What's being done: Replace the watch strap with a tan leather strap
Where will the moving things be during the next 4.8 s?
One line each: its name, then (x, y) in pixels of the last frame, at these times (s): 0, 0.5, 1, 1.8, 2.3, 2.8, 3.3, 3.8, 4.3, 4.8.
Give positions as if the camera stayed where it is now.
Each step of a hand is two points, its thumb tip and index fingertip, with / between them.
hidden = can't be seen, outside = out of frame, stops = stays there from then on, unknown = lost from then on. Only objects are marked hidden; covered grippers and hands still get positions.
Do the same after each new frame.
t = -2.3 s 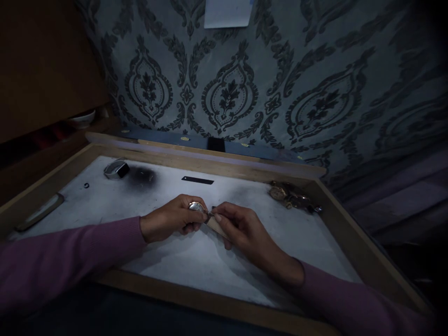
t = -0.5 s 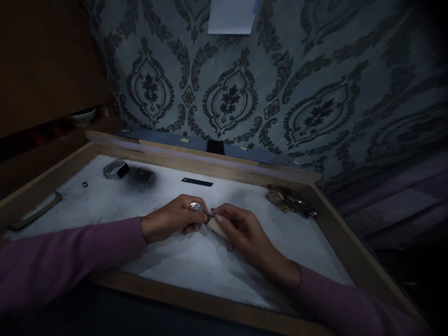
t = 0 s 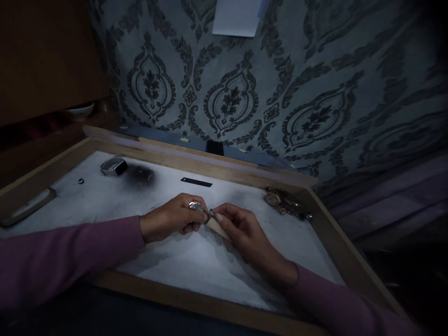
right hand: (212, 214)/(209, 221) (212, 215)/(208, 222) (211, 216)/(207, 224) (213, 215)/(210, 224) (213, 215)/(210, 224) (213, 217)/(206, 222) (212, 219)/(203, 223) (213, 220)/(204, 226) stops

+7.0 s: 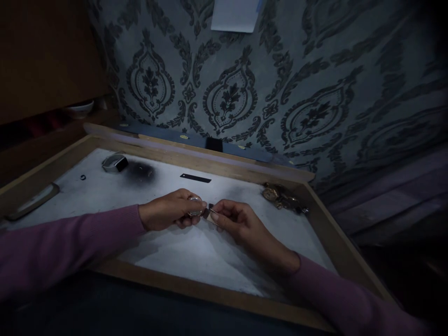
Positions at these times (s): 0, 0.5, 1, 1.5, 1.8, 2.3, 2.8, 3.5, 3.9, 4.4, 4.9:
tan leather strap: (212, 217) (213, 217) (213, 217) (214, 216) (215, 214) (216, 213) stops
left hand: (212, 206)/(200, 215) (210, 199)/(202, 215) (215, 198)/(201, 214) (211, 198)/(200, 213) (209, 197)/(201, 213) (213, 197)/(203, 213) (212, 211)/(205, 214) (209, 218)/(211, 213) stops
right hand: (207, 214)/(211, 219) (207, 214)/(210, 218) (209, 212)/(207, 215) (210, 211)/(204, 211) (211, 210)/(204, 209) (213, 209)/(205, 210) (214, 209)/(207, 209) (219, 210)/(209, 209) (218, 209)/(209, 208) (218, 210)/(208, 209) (217, 211)/(208, 211)

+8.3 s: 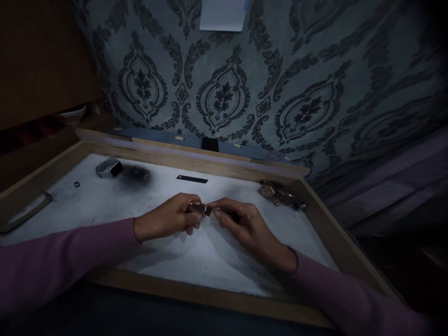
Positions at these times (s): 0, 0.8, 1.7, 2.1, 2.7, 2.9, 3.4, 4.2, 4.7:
right hand: (214, 212)/(202, 212) (214, 214)/(217, 219) (212, 217)/(215, 222) (210, 213)/(211, 220) (215, 204)/(216, 210) (214, 205)/(216, 210) (214, 207)/(216, 216) (217, 209)/(216, 218) (215, 211)/(211, 215)

